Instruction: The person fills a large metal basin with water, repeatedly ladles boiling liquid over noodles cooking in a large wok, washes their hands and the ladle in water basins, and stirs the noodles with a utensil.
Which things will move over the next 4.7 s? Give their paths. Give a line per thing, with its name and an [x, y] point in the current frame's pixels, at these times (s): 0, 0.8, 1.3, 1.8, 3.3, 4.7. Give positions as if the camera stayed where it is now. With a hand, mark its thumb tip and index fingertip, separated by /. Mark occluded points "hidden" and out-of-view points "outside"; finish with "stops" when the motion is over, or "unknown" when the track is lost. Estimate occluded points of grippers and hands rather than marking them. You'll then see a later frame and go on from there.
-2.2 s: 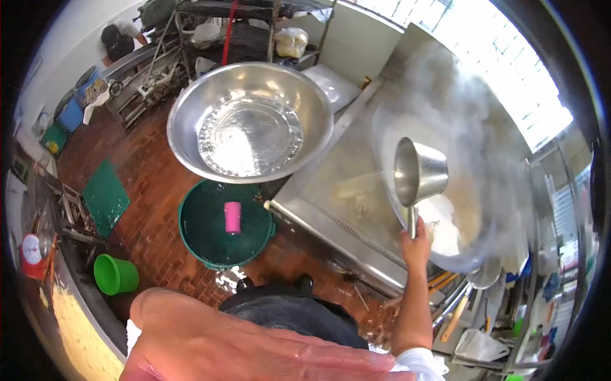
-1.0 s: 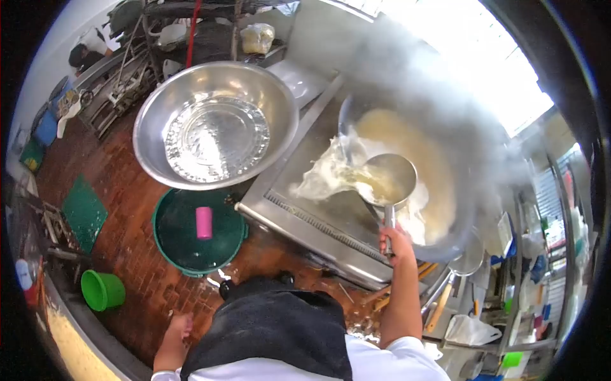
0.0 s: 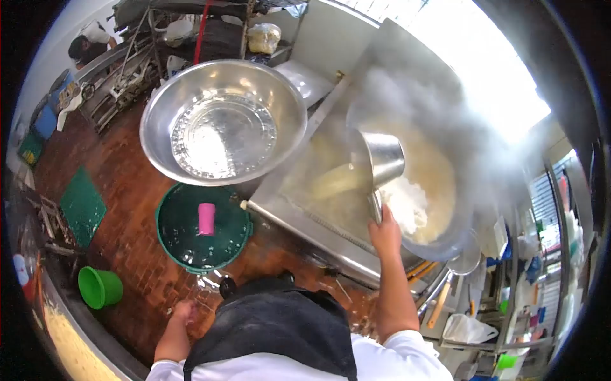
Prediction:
steel dipper ladle with handle: [380, 163] [403, 195] [394, 186] [384, 178] [398, 191] [380, 163]
right hand: [374, 222]/[385, 207] [403, 221]/[406, 225] [388, 227]/[387, 223] [363, 227]/[367, 223] [397, 230]/[398, 230] [382, 222]/[390, 207]

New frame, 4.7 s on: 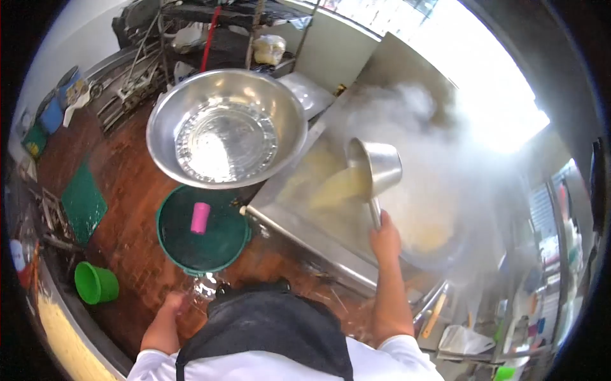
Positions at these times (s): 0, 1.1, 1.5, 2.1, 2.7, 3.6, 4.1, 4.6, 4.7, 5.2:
steel dipper ladle with handle: [375, 171] [388, 187] [384, 187] [375, 175] [418, 191] [388, 191] [379, 182] [374, 175] [372, 173] [381, 162]
right hand: [376, 229]/[384, 214] [394, 222]/[393, 222] [375, 228]/[375, 227] [369, 228]/[375, 223] [413, 226]/[417, 221] [397, 226]/[397, 228] [386, 222]/[386, 222] [378, 220]/[379, 219] [377, 220]/[379, 217] [382, 217]/[390, 204]

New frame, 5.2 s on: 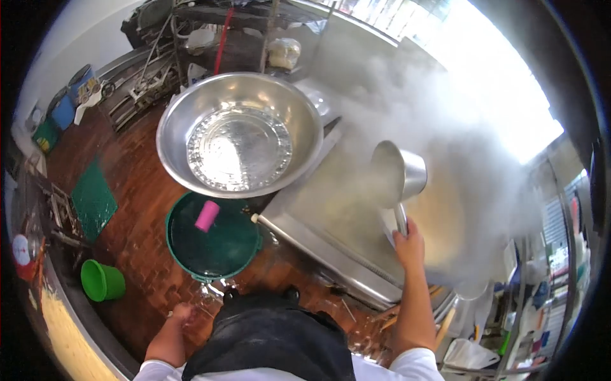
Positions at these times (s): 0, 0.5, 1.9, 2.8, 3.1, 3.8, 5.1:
steel dipper ladle with handle: [399, 176] [448, 211] [398, 199] [394, 195] [390, 184] [446, 214] [395, 198]
left hand: [195, 307]/[195, 311] [199, 306]/[199, 310] [196, 302]/[196, 307] [199, 305]/[198, 310] [203, 302]/[202, 307] [208, 305]/[209, 308] [198, 304]/[198, 310]
right hand: [398, 233]/[406, 220] [441, 241]/[444, 239] [396, 236]/[394, 237] [384, 243]/[389, 236] [387, 240]/[398, 228] [440, 247]/[444, 246] [401, 245]/[400, 241]

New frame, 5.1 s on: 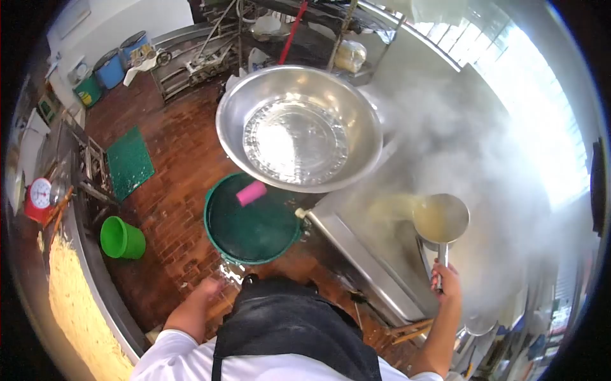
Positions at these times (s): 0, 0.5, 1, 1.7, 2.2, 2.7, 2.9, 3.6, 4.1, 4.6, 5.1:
steel dipper ladle with handle: [441, 222] [437, 217] [444, 197] [480, 213] [452, 200] [456, 213] [449, 218] [439, 218] [440, 213] [442, 200] [462, 222]
left hand: [222, 284]/[221, 289] [224, 285]/[222, 289] [221, 287]/[220, 292] [234, 287]/[234, 291] [234, 309]/[234, 310] [234, 287]/[233, 292] [227, 290]/[225, 296] [221, 289]/[222, 293] [220, 286]/[217, 291] [231, 282]/[229, 289] [241, 286]/[240, 292]
right hand: [437, 267]/[436, 262] [430, 262]/[433, 261] [431, 249]/[441, 241] [472, 238]/[474, 238] [448, 216]/[448, 219] [453, 244]/[451, 243] [445, 255]/[445, 254] [432, 258]/[431, 262] [431, 258]/[432, 260] [436, 252]/[446, 241] [455, 256]/[461, 252]

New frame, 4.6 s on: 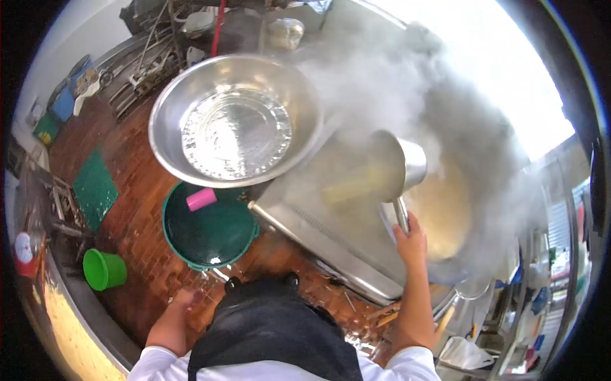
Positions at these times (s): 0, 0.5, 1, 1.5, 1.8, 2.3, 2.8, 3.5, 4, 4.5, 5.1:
steel dipper ladle with handle: [396, 168] [430, 186] [423, 197] [421, 202] [442, 224] [412, 372] [319, 379] [307, 328] [301, 337] [277, 297] [316, 358]
left hand: [199, 291]/[199, 298] [209, 293]/[210, 299] [213, 286]/[214, 291] [212, 284]/[213, 289] [197, 261]/[194, 265] [181, 264]/[176, 265] [164, 260]/[160, 257] [145, 260]/[142, 257] [167, 266]/[157, 264] [143, 261]/[136, 260] [181, 270]/[170, 268]
right hand: [400, 227]/[410, 212] [427, 225]/[434, 219] [423, 234]/[429, 227] [426, 231]/[421, 232] [442, 278]/[437, 273] outside outside [283, 344]/[284, 345] [278, 357]/[279, 355] [262, 308]/[260, 309] [291, 369]/[289, 370]

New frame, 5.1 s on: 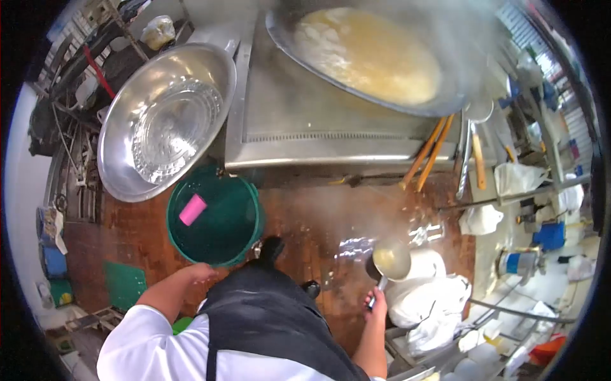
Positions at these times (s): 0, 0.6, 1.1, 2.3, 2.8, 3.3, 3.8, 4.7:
steel dipper ladle with handle: [390, 262] [468, 206] [336, 90] [363, 28] [335, 40] [330, 43] [318, 50] [347, 21]
left hand: [219, 275]/[209, 282] [240, 264]/[230, 273] [225, 277]/[224, 280] [254, 268]/[256, 271] [253, 285]/[257, 289] [249, 282]/[253, 287] [243, 289]/[246, 295] [242, 281]/[246, 284]
right hand: [377, 289]/[376, 291] [451, 269]/[451, 268] [357, 165]/[363, 150] [379, 53]/[381, 52] [357, 66]/[356, 69] [369, 84]/[366, 83] [357, 87]/[364, 89] [375, 63]/[381, 55]

